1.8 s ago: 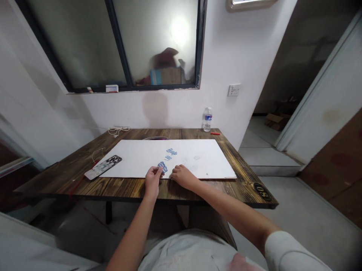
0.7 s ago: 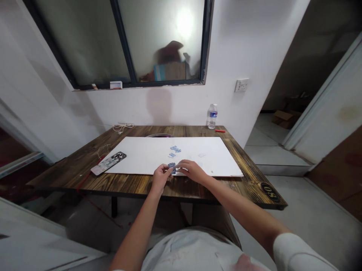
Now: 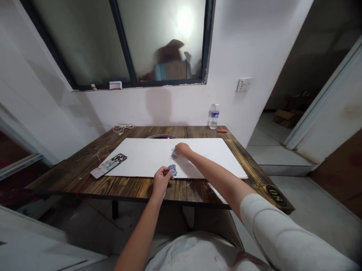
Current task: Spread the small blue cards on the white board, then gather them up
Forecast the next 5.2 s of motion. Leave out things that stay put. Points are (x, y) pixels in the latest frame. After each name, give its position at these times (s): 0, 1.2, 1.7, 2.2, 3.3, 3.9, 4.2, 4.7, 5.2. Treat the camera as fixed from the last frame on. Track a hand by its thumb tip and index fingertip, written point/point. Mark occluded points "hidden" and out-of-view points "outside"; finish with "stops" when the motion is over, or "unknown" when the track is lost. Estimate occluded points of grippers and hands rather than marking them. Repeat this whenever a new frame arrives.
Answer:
small blue card: hidden (178, 148) (178, 164) hidden hidden hidden hidden hidden hidden
small blue card: (174, 157) (174, 157) (174, 157) (174, 157) (173, 156) (176, 154) (176, 158) (172, 165) hidden
right hand: (178, 151)/(178, 150) (179, 153)/(177, 154) (179, 166)/(175, 168) (177, 168)/(176, 169) (175, 157)/(172, 156) (178, 156)/(175, 155) (178, 160)/(173, 160) (174, 170)/(171, 171) (176, 164)/(173, 163)

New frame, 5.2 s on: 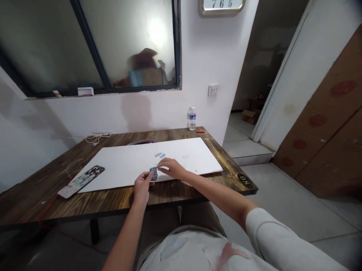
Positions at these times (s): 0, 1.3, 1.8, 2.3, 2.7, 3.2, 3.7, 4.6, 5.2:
small blue card: (162, 156) (162, 154) (155, 172) hidden hidden hidden hidden hidden hidden
right hand: (158, 169)/(155, 168) (163, 157)/(162, 158) (157, 175)/(154, 176) (160, 175)/(152, 175) (165, 153)/(159, 149) (160, 157)/(160, 158) (159, 157)/(157, 158) (160, 175)/(154, 175) (187, 159)/(184, 161)

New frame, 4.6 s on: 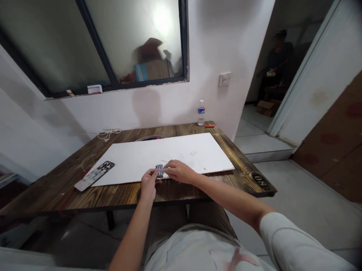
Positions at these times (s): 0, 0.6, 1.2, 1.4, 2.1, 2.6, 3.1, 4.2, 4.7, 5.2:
stack of small blue cards: (159, 171) (160, 171) (160, 171) (160, 171) (164, 173) (163, 172) (163, 172) (164, 174) (166, 174) (167, 175)
small blue card: hidden hidden (191, 151) (185, 150) (166, 169) hidden hidden hidden hidden hidden
small blue card: hidden hidden hidden hidden hidden hidden (193, 167) (181, 178) (169, 174) hidden
left hand: (160, 169)/(158, 171) (160, 169)/(158, 171) (159, 169)/(158, 171) (160, 169)/(158, 171) (164, 171)/(162, 173) (164, 171)/(162, 173) (165, 171)/(162, 172) (165, 172)/(163, 174) stops
right hand: (167, 172)/(161, 172) (195, 155)/(192, 157) (194, 151)/(190, 151) (186, 152)/(183, 149) (162, 169)/(170, 169) (177, 165)/(179, 163) (192, 175)/(191, 166) (180, 173)/(181, 176) (167, 170)/(169, 173) (165, 171)/(172, 171)

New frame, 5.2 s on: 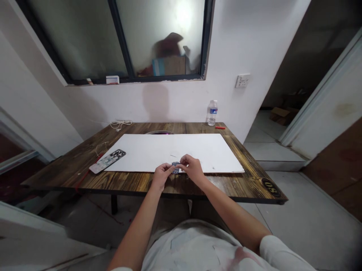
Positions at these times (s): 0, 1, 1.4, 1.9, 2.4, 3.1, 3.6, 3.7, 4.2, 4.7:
stack of small blue cards: (176, 168) (172, 166) (172, 166) (172, 166) (171, 166) (173, 166) (175, 169) (177, 167) (184, 164) (183, 165)
right hand: (175, 163)/(181, 165) (195, 156)/(198, 159) (202, 159)/(203, 161) (202, 162)/(202, 164) (202, 164)/(201, 165) (191, 164)/(191, 165) (174, 170)/(178, 171) (175, 169)/(180, 170) (183, 166)/(186, 167) (183, 167)/(185, 167)

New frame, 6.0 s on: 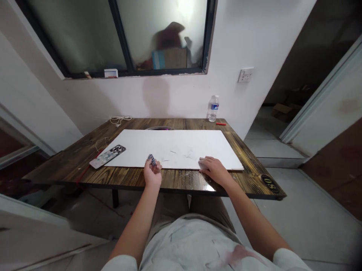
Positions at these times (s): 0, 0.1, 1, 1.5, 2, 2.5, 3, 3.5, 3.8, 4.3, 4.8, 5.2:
stack of small blue cards: (152, 160) (157, 159) (176, 163) (177, 165) (177, 165) (155, 158) (152, 159) (158, 158) (165, 158) (168, 159) stops
small blue card: (201, 160) (201, 161) (198, 167) (197, 165) (181, 167) hidden hidden hidden hidden hidden hidden hidden
left hand: (153, 158)/(153, 162) (158, 157)/(156, 160) (179, 164)/(172, 166) (180, 165)/(174, 166) (179, 166)/(173, 168) (160, 157)/(155, 160) (155, 157)/(152, 161) (162, 157)/(158, 160) (168, 157)/(163, 162) (171, 159)/(166, 163) stops
right hand: (200, 170)/(198, 162) (201, 169)/(198, 163) (199, 167)/(198, 167) (197, 165)/(197, 168) (181, 165)/(183, 168) (173, 165)/(172, 159) (167, 167)/(165, 164) (171, 162)/(169, 164) (171, 157)/(171, 159) (173, 156)/(173, 159) (187, 168)/(186, 160) (190, 166)/(187, 166)

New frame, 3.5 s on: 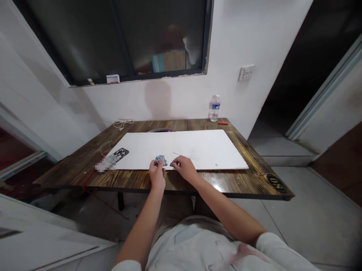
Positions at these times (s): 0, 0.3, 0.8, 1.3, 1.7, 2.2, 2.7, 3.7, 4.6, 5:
stack of small blue cards: (161, 160) (167, 160) (170, 161) (171, 161) (171, 161) (174, 162) (178, 164) (175, 164) stops
small blue card: hidden hidden hidden hidden (192, 166) (189, 164) (181, 164) (184, 161) hidden hidden
small blue card: hidden hidden hidden hidden hidden hidden hidden hidden (192, 167) (184, 166)
left hand: (164, 158)/(160, 162) (170, 159)/(166, 164) (174, 161)/(168, 164) (173, 160)/(168, 163) (173, 161)/(169, 163) (176, 162)/(172, 164) (180, 165)/(180, 164) stops
right hand: (173, 163)/(171, 165) (173, 158)/(174, 160) (175, 157)/(176, 161) (189, 169)/(189, 161) (193, 168)/(190, 167) (190, 160)/(188, 161) (181, 164)/(182, 163) (184, 159)/(185, 163) (194, 172)/(193, 170) (186, 164)/(186, 166)

